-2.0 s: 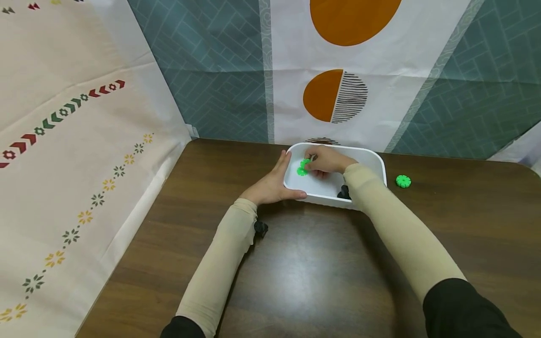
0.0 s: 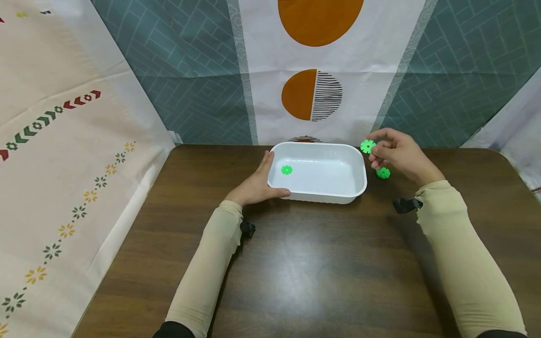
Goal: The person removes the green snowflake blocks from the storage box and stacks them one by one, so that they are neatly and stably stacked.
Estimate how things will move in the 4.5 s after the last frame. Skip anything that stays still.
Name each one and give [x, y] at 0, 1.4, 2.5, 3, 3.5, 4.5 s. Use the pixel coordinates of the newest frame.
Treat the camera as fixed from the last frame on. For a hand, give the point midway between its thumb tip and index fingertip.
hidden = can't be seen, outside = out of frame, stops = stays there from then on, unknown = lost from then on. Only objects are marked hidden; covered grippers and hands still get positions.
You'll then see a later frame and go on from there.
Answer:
green snowflake block: [368, 146] [384, 170] stops
right hand: [367, 143] [385, 167] [383, 168] [387, 159] [369, 140] [302, 147]

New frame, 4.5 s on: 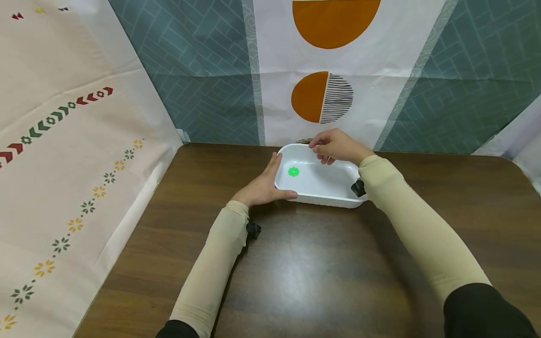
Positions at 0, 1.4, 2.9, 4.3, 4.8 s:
green snowflake block: [293, 172] [301, 164] [346, 156] [401, 167] [402, 174]
right hand: [310, 150] [299, 165] [342, 156] [399, 166] [402, 171]

